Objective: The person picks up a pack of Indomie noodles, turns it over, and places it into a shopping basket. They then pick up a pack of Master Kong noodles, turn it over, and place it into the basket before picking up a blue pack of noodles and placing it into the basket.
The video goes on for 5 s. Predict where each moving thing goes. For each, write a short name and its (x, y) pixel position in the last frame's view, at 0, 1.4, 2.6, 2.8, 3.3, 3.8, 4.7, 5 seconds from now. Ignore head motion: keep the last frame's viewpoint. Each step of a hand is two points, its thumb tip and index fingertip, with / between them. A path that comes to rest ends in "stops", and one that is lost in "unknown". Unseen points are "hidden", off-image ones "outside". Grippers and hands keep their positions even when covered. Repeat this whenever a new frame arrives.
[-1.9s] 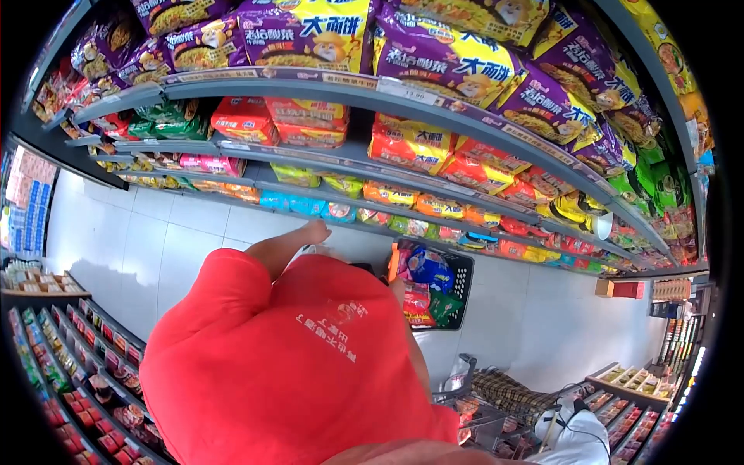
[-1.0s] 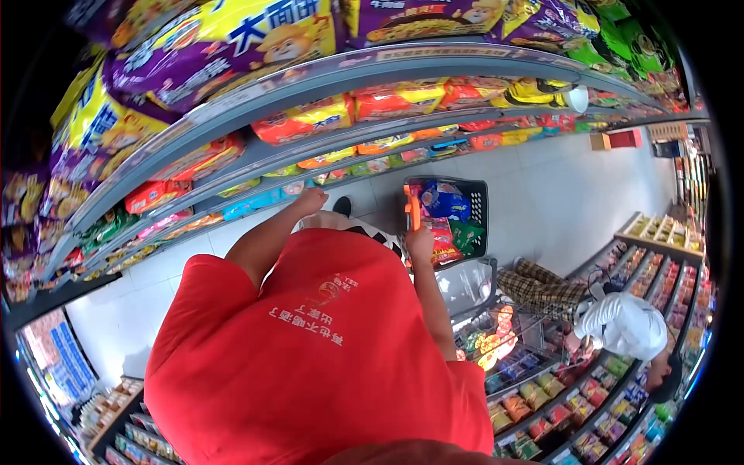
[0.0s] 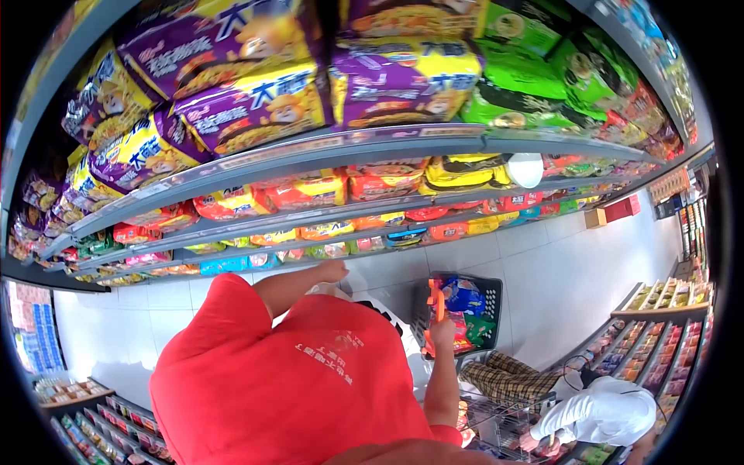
black shopping basket with orange handle: (465, 313) (551, 277) (591, 275) (592, 272) (596, 263) (606, 261) (625, 254) (628, 247)
left hand: (348, 273)/(342, 272) (425, 237)/(417, 239) (514, 241)/(508, 241) (526, 237)/(522, 239) (533, 227)/(526, 226) (564, 227)/(560, 229) (585, 230)/(580, 230) (589, 219)/(585, 219)
right hand: (435, 319)/(438, 320) (535, 299)/(538, 304) (576, 281)/(578, 284) (577, 283)/(579, 285) (582, 281)/(585, 281) (594, 277)/(596, 278) (616, 260)/(617, 261) (620, 255)/(621, 254)

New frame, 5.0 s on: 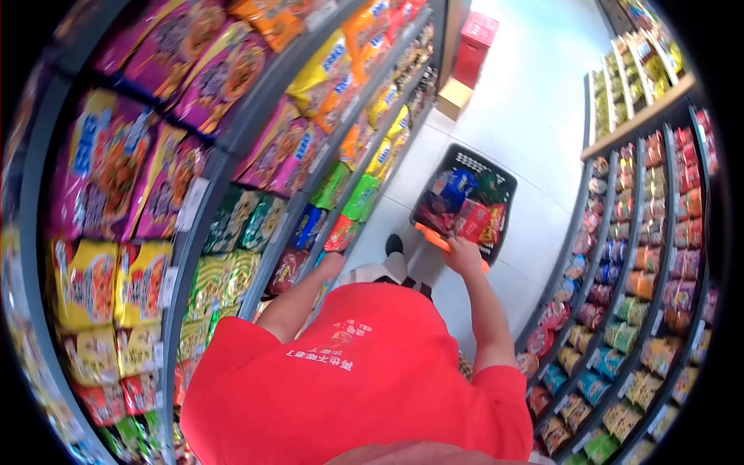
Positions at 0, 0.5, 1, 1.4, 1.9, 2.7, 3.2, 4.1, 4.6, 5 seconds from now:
black shopping basket with orange handle: (465, 205) (483, 172) (501, 143) (514, 127) (513, 120) (503, 117) (510, 121) stops
left hand: (343, 260)/(340, 264) (367, 205)/(365, 211) (381, 187)/(377, 196) (444, 152)/(437, 156) (407, 152)/(401, 162) (411, 155)/(405, 165) (407, 160)/(401, 166) (428, 162)/(425, 167) (410, 176)/(406, 180) (409, 179)/(408, 179)
right hand: (448, 250)/(451, 244) (462, 217)/(467, 214) (480, 182)/(483, 179) (490, 157)/(492, 156) (489, 154)/(489, 149) (486, 151)/(491, 151) (488, 152)/(487, 148) (490, 152)/(491, 152) (490, 151)/(486, 145) (490, 151)/(492, 149)

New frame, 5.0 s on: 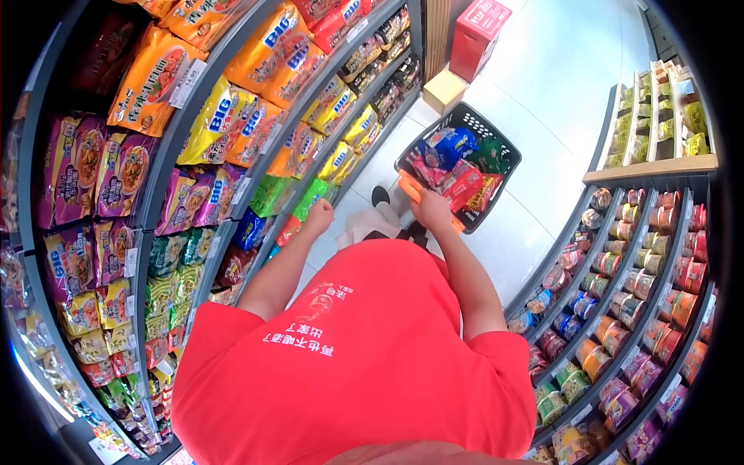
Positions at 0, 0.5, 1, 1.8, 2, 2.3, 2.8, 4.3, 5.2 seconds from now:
black shopping basket with orange handle: (459, 166) (464, 169) (467, 170) (468, 170) (468, 170) (473, 156) (489, 117) (440, 50) (440, 50)
left hand: (330, 212)/(330, 211) (337, 209)/(337, 207) (337, 208)/(337, 208) (335, 208)/(336, 208) (336, 205)/(337, 206) (333, 204)/(334, 206) (351, 158)/(352, 165) (331, 127)/(333, 130) (333, 159)/(339, 162)
right hand: (415, 202)/(422, 197) (416, 203)/(422, 196) (416, 203)/(421, 195) (416, 203)/(422, 198) (418, 203)/(426, 198) (429, 186)/(433, 185) (458, 145)/(465, 147) (357, 39)/(370, 41) (360, 35)/(359, 38)

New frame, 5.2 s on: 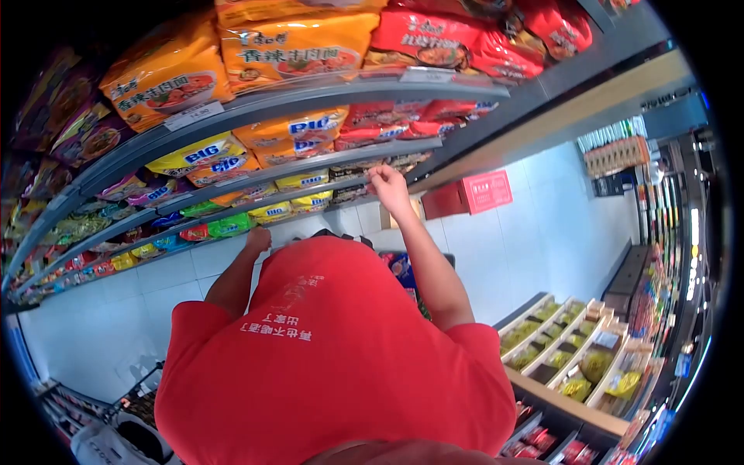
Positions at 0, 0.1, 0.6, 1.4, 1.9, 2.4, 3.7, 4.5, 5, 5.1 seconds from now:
red Master Kong BIG noodle multipack: (381, 114) (381, 114) (381, 114) (389, 113) (392, 123) (397, 128) (407, 188) (399, 190) stops
left hand: (268, 231)/(270, 237) (269, 232)/(271, 239) (332, 190)/(332, 183) (342, 147)/(348, 148) (341, 136)/(358, 141) (343, 136)/(365, 139) (357, 168)/(381, 180) (350, 174)/(374, 188) stops
right hand: (373, 174)/(369, 175) (382, 172)/(378, 172) (427, 105)/(431, 101) (429, 99)/(428, 106) (430, 135)/(425, 140) (431, 131)/(424, 134) (460, 213)/(447, 199) (455, 213)/(440, 202) stops

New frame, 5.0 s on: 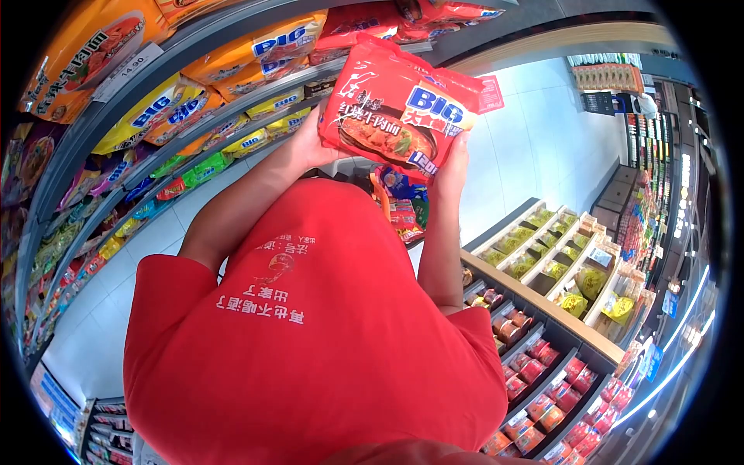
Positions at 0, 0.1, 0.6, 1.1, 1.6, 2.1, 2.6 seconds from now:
red Master Kong BIG noodle multipack: (401, 108) (400, 108) (406, 107) (418, 120) (418, 116) (404, 106) (384, 105)
left hand: (336, 93)/(366, 105) (335, 94)/(366, 106) (367, 108)/(360, 93) (387, 142)/(370, 102) (385, 137)/(367, 99) (388, 149)/(361, 79) (322, 80)/(354, 89)
right hand: (467, 134)/(446, 120) (467, 134)/(446, 120) (470, 135)/(451, 114) (468, 135)/(448, 114) (466, 131)/(447, 110) (466, 131)/(444, 111) (424, 163)/(439, 122)

